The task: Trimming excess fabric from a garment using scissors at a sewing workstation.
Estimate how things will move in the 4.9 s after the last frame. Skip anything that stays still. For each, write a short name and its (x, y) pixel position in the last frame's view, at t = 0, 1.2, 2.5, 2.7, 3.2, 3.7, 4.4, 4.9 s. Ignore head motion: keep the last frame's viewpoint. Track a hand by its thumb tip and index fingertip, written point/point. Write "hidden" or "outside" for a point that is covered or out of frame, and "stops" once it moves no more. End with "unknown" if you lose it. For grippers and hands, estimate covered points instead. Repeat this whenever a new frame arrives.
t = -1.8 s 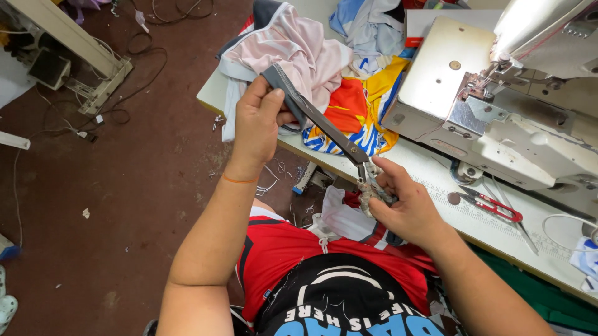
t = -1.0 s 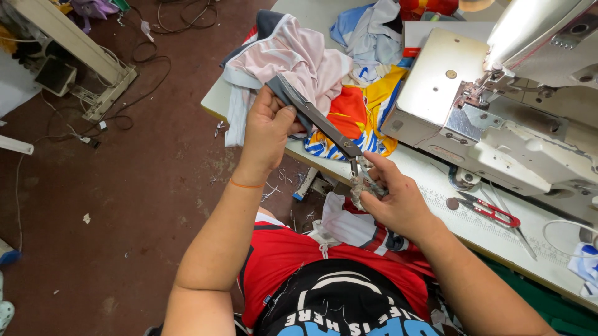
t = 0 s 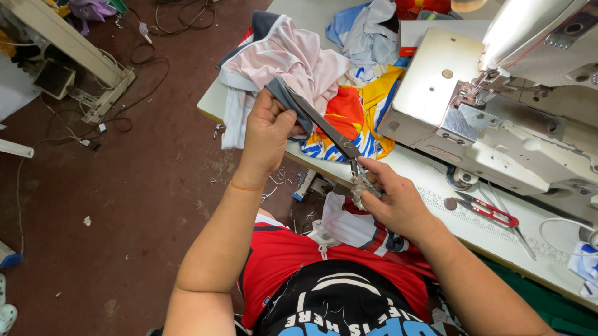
large tailor's scissors: (346, 147) (344, 147) (343, 146) (344, 145) (376, 142) (383, 140) (388, 140) (394, 141)
pale pink jersey with grey trim: (282, 63) (280, 65) (280, 65) (279, 65) (283, 65) (289, 67) (244, 57) (301, 52)
left hand: (292, 112)/(289, 93) (294, 110)/(291, 97) (296, 112)/(291, 98) (296, 112)/(292, 97) (298, 104)/(290, 89) (298, 121)/(298, 113) (272, 30)/outside (316, 61)/(311, 61)
right hand: (369, 192)/(361, 158) (367, 193)/(359, 159) (366, 191)/(357, 159) (369, 190)/(359, 158) (386, 192)/(385, 155) (389, 191)/(393, 155) (389, 191)/(404, 153) (392, 192)/(412, 154)

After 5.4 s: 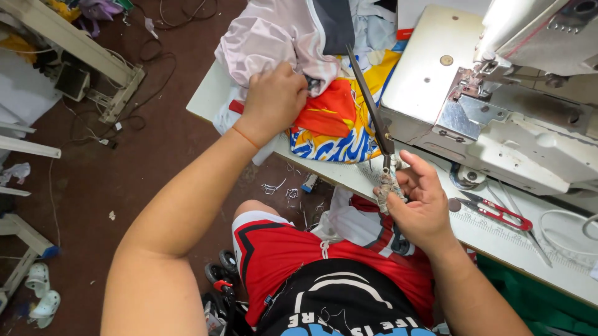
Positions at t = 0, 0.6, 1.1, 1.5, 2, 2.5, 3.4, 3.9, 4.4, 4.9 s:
large tailor's scissors: (384, 138) (386, 138) (378, 142) (376, 142) (373, 139) (355, 147) (339, 144) (315, 146) (307, 147) (306, 147)
pale pink jersey with grey trim: (280, 47) (260, 73) (258, 75) (258, 72) (246, 65) (258, 62) (256, 63) (254, 60) stops
left hand: (304, 89)/(300, 90) (193, 87)/(196, 94) (216, 110)/(222, 106) (227, 110)/(222, 109) (203, 70)/(202, 85) (224, 100)/(223, 92) (207, 86)/(216, 78) (221, 98)/(229, 101) (234, 121)/(205, 84) (209, 102)/(207, 94)
right hand: (386, 193)/(402, 154) (386, 191)/(404, 155) (387, 192)/(396, 157) (383, 192)/(394, 156) (383, 194)/(394, 156) (378, 200)/(381, 157) (361, 194)/(358, 152) (344, 193)/(335, 151) (339, 194)/(326, 152) (337, 194)/(325, 153)

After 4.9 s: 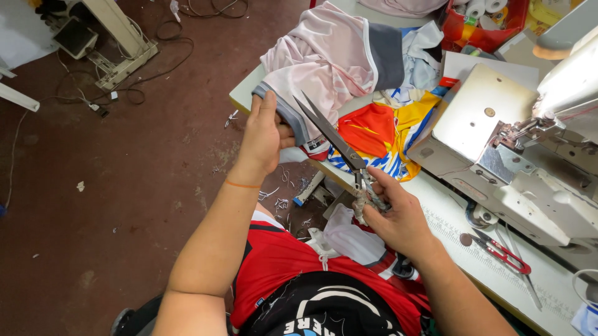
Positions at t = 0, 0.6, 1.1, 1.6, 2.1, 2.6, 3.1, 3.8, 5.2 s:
left hand: (272, 94)/(264, 86) (284, 112)/(280, 89) (289, 113)/(280, 93) (286, 113)/(276, 97) (290, 113)/(278, 98) (296, 118)/(285, 100) (301, 124)/(291, 101) (282, 111)/(278, 98) (287, 112)/(287, 104)
right hand: (371, 208)/(372, 167) (368, 207)/(367, 167) (362, 209)/(359, 170) (361, 210)/(358, 172) (364, 211)/(359, 177) (368, 214)/(362, 179) stops

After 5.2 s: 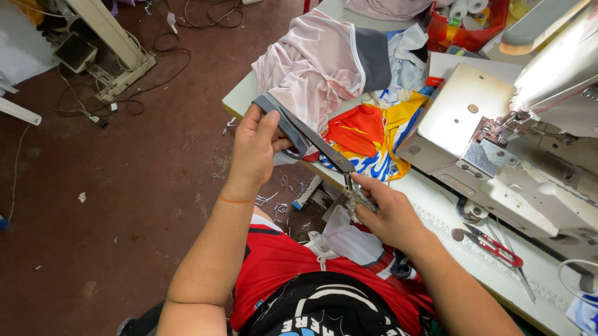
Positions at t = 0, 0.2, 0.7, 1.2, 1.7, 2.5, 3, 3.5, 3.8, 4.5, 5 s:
left hand: (276, 115)/(276, 107) (265, 113)/(266, 107) (280, 126)/(275, 102) (287, 129)/(283, 107) (273, 112)/(268, 98) (286, 123)/(282, 105) (288, 123)/(279, 102) (293, 127)/(281, 101) (283, 124)/(279, 104) (290, 126)/(283, 106) (292, 128)/(283, 107)

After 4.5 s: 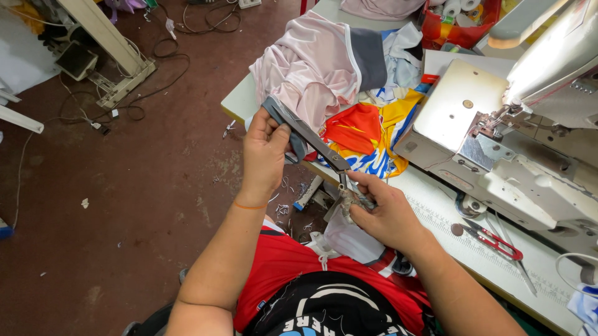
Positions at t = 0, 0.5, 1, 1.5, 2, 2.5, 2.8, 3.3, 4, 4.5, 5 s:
large tailor's scissors: (335, 161) (338, 162) (348, 160) (372, 156) (377, 163) (379, 164) (376, 165) (379, 164) (378, 164) (350, 168) (333, 179)
pale pink jersey with grey trim: (311, 72) (311, 72) (312, 73) (309, 79) (310, 80) (312, 85) (312, 85) (312, 85) (306, 89) (307, 85) (307, 92)
left hand: (287, 126)/(280, 106) (289, 127)/(280, 107) (291, 127)/(282, 107) (249, 88)/(248, 69) (259, 118)/(236, 106) (254, 138)/(258, 140) (250, 159)/(253, 160) (249, 163)/(245, 173) (257, 131)/(251, 149) (245, 118)/(251, 122) (268, 133)/(269, 130)
right hand: (357, 207)/(350, 174) (360, 208)/(352, 178) (368, 210)/(362, 175) (384, 206)/(382, 172) (389, 211)/(391, 175) (389, 211)/(392, 174) (389, 211)/(391, 174) (395, 212)/(396, 177) (393, 211)/(396, 179) (366, 217)/(365, 177) (355, 229)/(352, 191)

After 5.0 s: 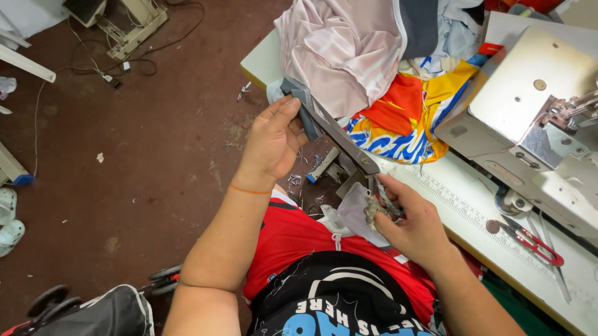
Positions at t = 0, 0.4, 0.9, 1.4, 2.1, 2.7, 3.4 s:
large tailor's scissors: (363, 161) (360, 164) (362, 167) (365, 170) stops
left hand: (296, 102)/(298, 100) (292, 99)/(296, 96) (291, 104)/(296, 103) (298, 111)/(302, 115) (314, 123)/(316, 117) stops

